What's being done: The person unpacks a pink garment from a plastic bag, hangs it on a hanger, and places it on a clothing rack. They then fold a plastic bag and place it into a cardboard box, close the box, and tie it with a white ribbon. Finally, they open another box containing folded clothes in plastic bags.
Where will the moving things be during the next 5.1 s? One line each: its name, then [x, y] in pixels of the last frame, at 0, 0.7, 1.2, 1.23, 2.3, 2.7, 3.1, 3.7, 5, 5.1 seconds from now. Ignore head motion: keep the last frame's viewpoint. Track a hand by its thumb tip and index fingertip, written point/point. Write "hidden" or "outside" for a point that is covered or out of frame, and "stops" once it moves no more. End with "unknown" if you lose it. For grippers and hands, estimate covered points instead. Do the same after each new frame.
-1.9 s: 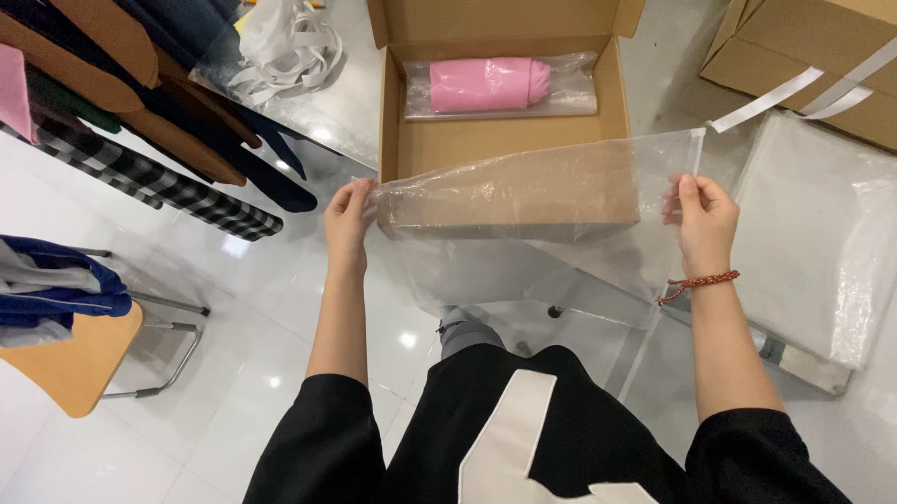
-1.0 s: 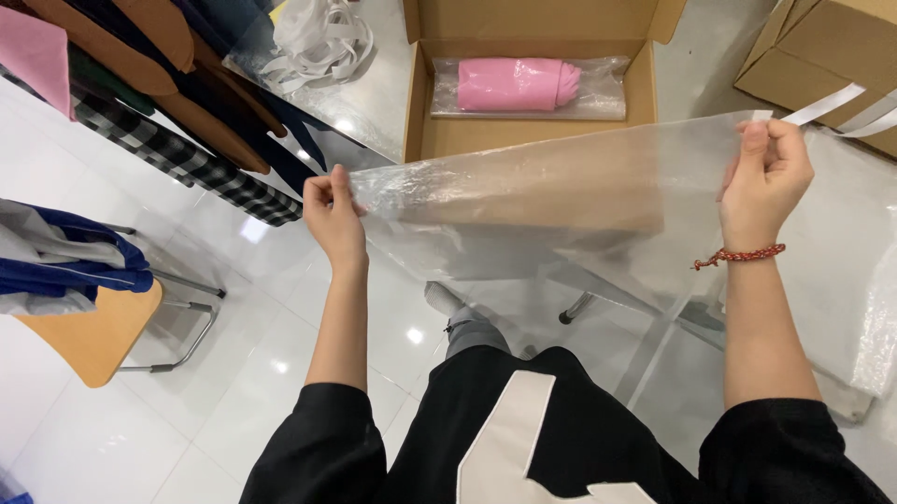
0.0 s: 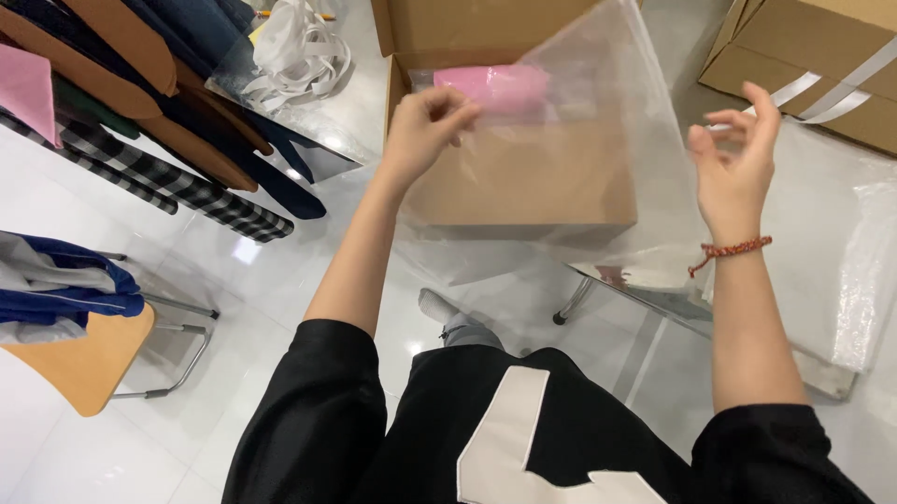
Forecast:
clear plastic bag: [547, 161] [454, 188] [476, 200] [477, 203] [502, 110] [437, 109] [446, 139] [423, 135] [412, 146] [413, 148]
left hand: [478, 108]/[469, 122] [340, 144]/[342, 130] [347, 178]/[327, 140] [353, 173]/[341, 144] [342, 34]/[369, 42] outside/[308, 5] [349, 134]/[348, 142] [315, 128]/[315, 147] [316, 112]/[317, 116] [314, 112]/[321, 121]
right hand: [693, 123]/[743, 89] [568, 204]/[586, 189] [604, 191]/[612, 170] [612, 187]/[618, 168] [684, 65]/[684, 67] [589, 67]/[593, 74] [552, 110]/[556, 116] [521, 152]/[525, 153] [510, 132]/[515, 134] [509, 133]/[513, 136]

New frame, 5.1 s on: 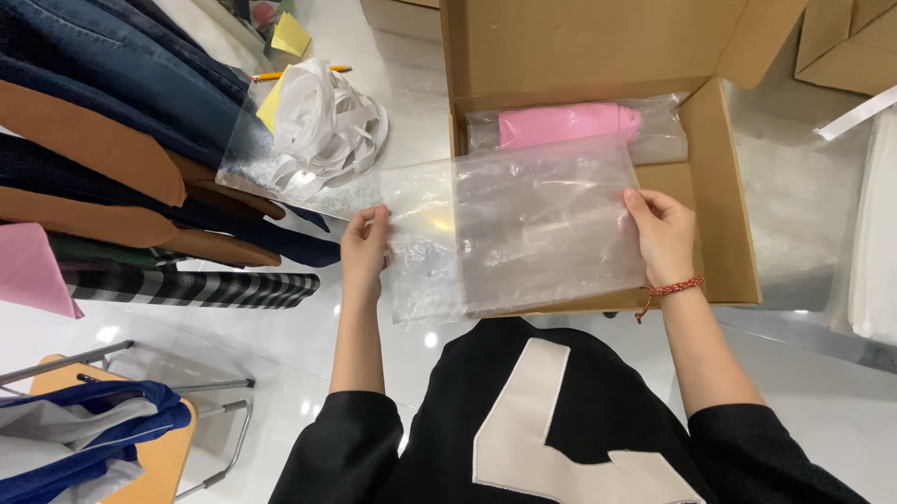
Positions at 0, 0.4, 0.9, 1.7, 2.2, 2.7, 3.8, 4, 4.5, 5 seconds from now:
clear plastic bag: [510, 228] [520, 232] [515, 234] [526, 227] [568, 218] [882, 255] outside outside outside outside
left hand: [383, 209]/[388, 213] [418, 233]/[412, 234] [406, 225]/[407, 234] [406, 210]/[370, 193] [437, 236]/[453, 225] [737, 160]/[730, 168] [855, 228]/[833, 218] [882, 222]/[861, 197] outside outside
right hand: [622, 192]/[623, 192] [630, 198]/[627, 203] [620, 226]/[618, 219] [642, 218]/[664, 196] [673, 225]/[676, 229] outside outside outside outside outside

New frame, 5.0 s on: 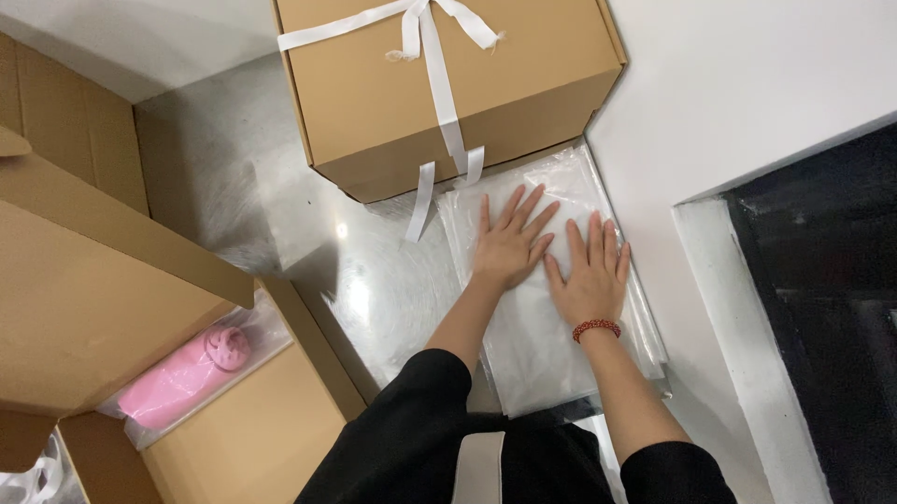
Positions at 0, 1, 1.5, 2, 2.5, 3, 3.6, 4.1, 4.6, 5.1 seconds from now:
clear plastic bag: [544, 277] [544, 272] [544, 275] [535, 278] [537, 299] [536, 301] [543, 306] [544, 294] [545, 286] [544, 306]
left hand: [552, 236]/[559, 205] [571, 231]/[591, 205] [543, 214]/[553, 184] [542, 265]/[535, 234] [553, 341]/[537, 297] [572, 349]/[571, 307] [538, 301]/[548, 267] [547, 253]/[551, 217] [559, 242]/[571, 211] [481, 272]/[463, 237]
right hand: [546, 258]/[570, 224] [546, 257]/[572, 223] [546, 258]/[571, 222] [545, 258]/[569, 222] [550, 270]/[573, 233] [559, 347]/[609, 312] [540, 352]/[605, 313] stops

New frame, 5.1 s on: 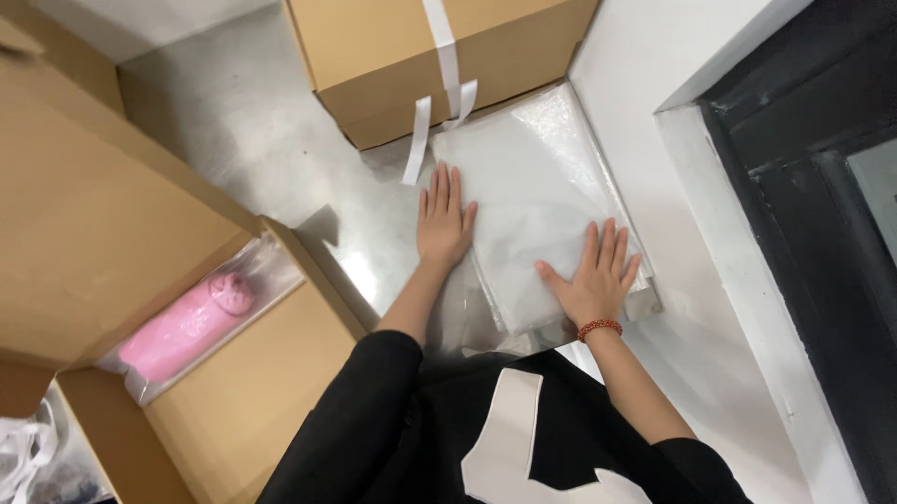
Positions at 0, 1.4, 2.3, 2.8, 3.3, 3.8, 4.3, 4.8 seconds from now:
clear plastic bag: [200, 319] [200, 319] [234, 322] [230, 348] [202, 428] [267, 465] outside outside
pink garment: [186, 326] [186, 326] [216, 315] [197, 334] [150, 389] [163, 419] [194, 448] [194, 448]
left hand: [476, 203]/[457, 170] [173, 396]/[165, 379] [250, 356]/[282, 342] [265, 349]/[274, 342] [194, 499]/[205, 486] outside outside outside
right hand: [536, 266]/[591, 226] [296, 289]/[282, 268] [290, 268]/[310, 264] [282, 334]/[275, 335] [323, 453]/[316, 452] [410, 498]/[405, 503] outside outside

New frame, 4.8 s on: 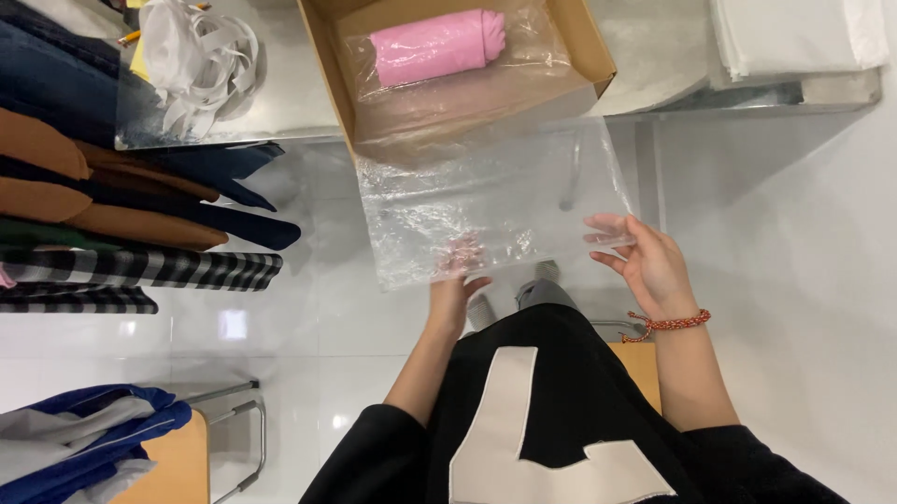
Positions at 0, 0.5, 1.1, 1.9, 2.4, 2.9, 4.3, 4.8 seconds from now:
clear plastic bag: [484, 147] [478, 157] [500, 115] [508, 148] [509, 117] [528, 9] [434, 40] [434, 40]
pink garment: [437, 46] [437, 46] [437, 46] [446, 66] [435, 72] outside [659, 13] [395, 137]
left hand: [467, 247]/[469, 240] [437, 257]/[437, 246] [388, 113]/[388, 127] [397, 111]/[381, 125] [342, 10]/[346, 28] outside [315, 40]/[277, 31] [328, 141]/[343, 136]
right hand: [629, 217]/[598, 217] [626, 218]/[596, 226] [524, 165]/[536, 117] [398, 93]/[439, 103] [452, 63]/[446, 43] outside [687, 5]/outside [387, 143]/[367, 128]

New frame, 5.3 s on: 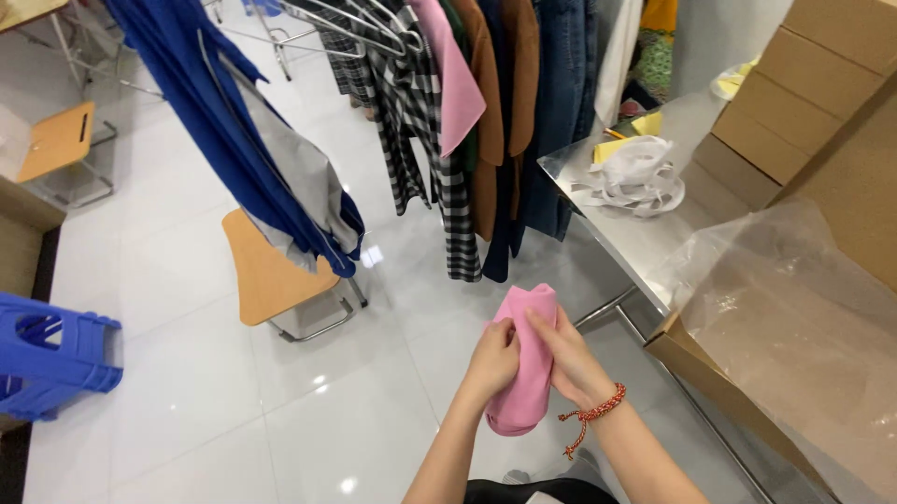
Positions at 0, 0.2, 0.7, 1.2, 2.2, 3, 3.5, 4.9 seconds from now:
pink garment: [523, 360] [526, 352] [550, 296] [535, 307] [531, 275] [410, 148] [355, 139] [431, 165]
metal wire hanger: hidden hidden hidden hidden hidden [388, 8] [382, 10] [585, 134]
left hand: [523, 329]/[528, 332] [522, 321]/[522, 331] [539, 318]/[549, 325] [518, 297]/[523, 295] [538, 282]/[529, 277] [397, 109]/[409, 106] [355, 97]/[367, 95] [452, 130]/[455, 127]
right hand: [528, 310]/[532, 294] [523, 303]/[522, 299] [566, 239]/[543, 253] [552, 280]/[540, 245] [559, 244]/[525, 226] [433, 54]/[423, 27] [391, 9]/[394, 27] [594, 162]/[575, 179]

